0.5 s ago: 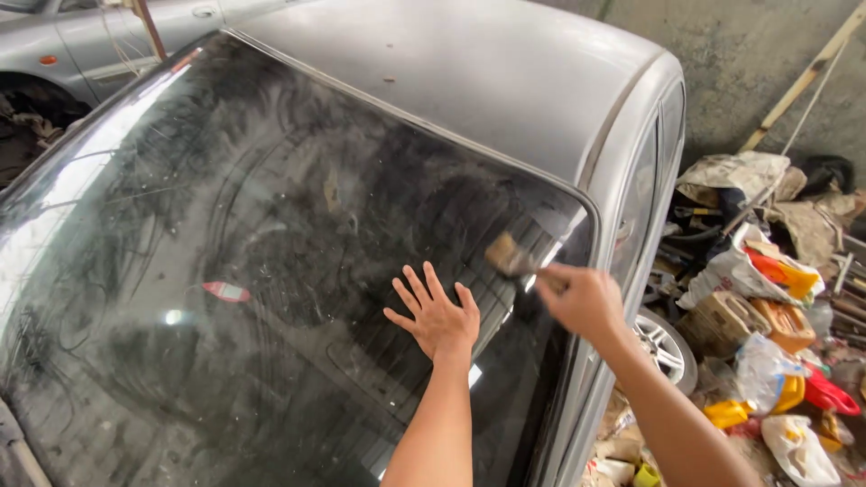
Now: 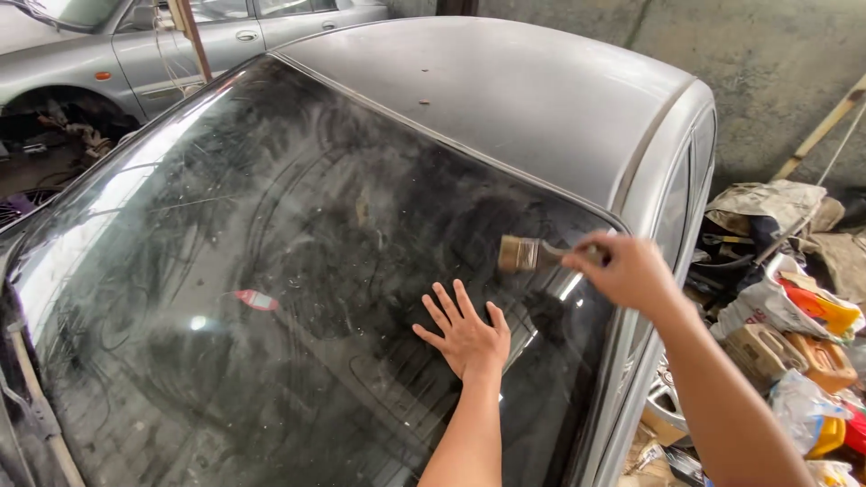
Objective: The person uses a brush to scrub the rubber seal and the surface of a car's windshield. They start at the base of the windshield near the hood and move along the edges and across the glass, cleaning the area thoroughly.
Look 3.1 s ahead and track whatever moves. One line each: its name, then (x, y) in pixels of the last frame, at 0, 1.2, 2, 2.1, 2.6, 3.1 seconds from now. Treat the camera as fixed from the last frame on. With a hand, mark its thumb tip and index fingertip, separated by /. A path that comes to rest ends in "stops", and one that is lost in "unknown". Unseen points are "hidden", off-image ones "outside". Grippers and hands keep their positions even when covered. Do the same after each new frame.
paintbrush with purple handle: (544, 254) (535, 198) (458, 142) (457, 153) (498, 146) (530, 202)
right hand: (561, 268)/(566, 254) (540, 193)/(551, 188) (458, 139)/(466, 135) (461, 150)/(470, 146) (499, 140)/(504, 139) (533, 200)/(542, 195)

